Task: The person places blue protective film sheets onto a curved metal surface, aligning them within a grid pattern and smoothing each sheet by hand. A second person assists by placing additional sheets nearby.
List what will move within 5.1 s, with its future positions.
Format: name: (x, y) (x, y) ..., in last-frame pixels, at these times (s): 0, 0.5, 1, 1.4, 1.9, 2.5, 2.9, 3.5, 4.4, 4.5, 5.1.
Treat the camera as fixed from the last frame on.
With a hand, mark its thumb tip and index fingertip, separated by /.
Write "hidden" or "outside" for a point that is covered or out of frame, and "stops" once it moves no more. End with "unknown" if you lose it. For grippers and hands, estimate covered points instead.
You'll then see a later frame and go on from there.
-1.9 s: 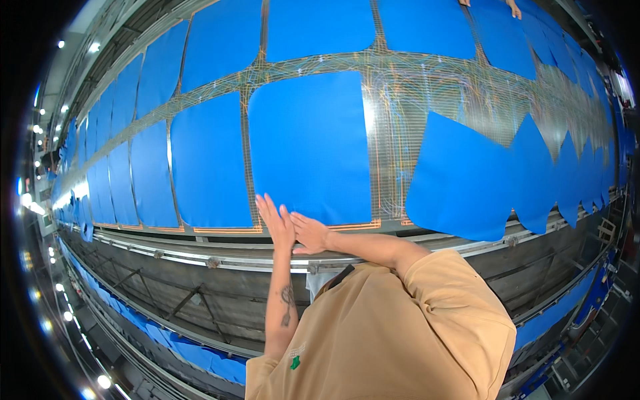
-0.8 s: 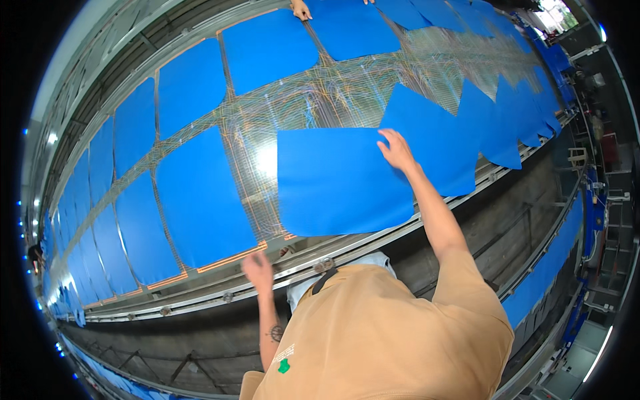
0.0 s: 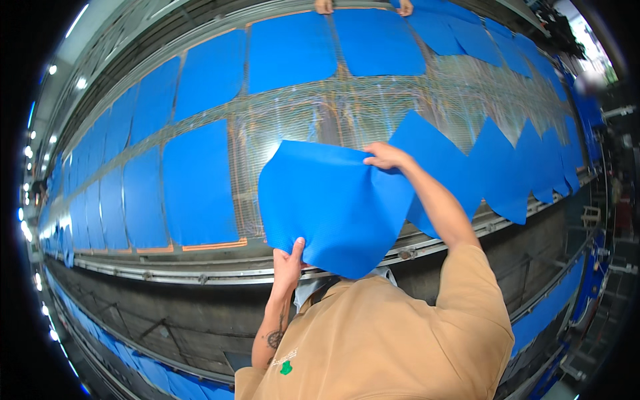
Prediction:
blue film sheet: (334, 205) (278, 170) (285, 195) (295, 192) (283, 205) (281, 192) (285, 168) stops
left hand: (300, 237)/(303, 238) (196, 218)/(229, 191) (260, 242)/(265, 233) (270, 246)/(270, 240) (261, 259)/(259, 252) (260, 264)/(263, 260) (261, 233)/(263, 230) (261, 236)/(262, 235) (250, 239)/(253, 241) stops
right hand: (365, 163)/(365, 157) (342, 173)/(339, 158) (337, 194)/(332, 189) (339, 135)/(336, 142) (327, 133)/(330, 139) (328, 121)/(334, 125) (323, 100)/(326, 103) (326, 105)/(331, 104) stops

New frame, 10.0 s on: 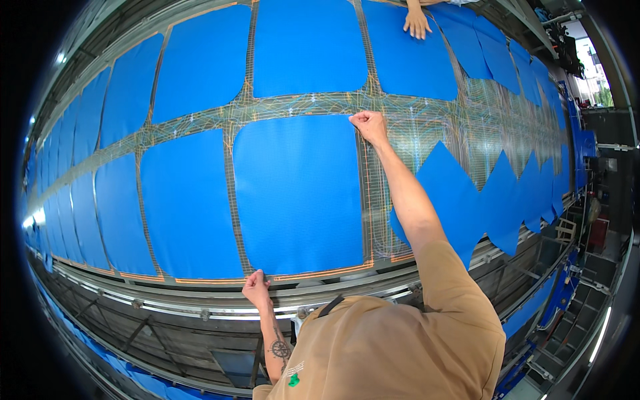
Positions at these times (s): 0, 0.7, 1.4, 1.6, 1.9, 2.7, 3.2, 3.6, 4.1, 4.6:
left hand: (259, 270)/(260, 272) (297, 188)/(289, 167) (287, 287)/(269, 273) (277, 303)/(259, 294) (261, 287)/(253, 282) (257, 265)/(251, 268) (271, 252)/(268, 256) (263, 259)/(259, 263) (257, 259)/(255, 263) (252, 258)/(247, 260)
right hand: (349, 119)/(354, 119) (293, 163)/(282, 138) (290, 219)/(273, 201) (262, 200)/(264, 163) (295, 273)/(280, 249) (297, 211)/(285, 195) stops

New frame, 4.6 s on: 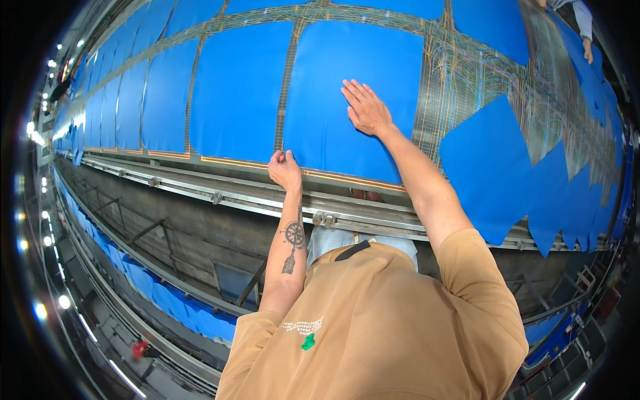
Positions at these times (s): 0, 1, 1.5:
left hand: (288, 150)/(281, 152) (309, 137)/(303, 152) (262, 158)/(263, 160)

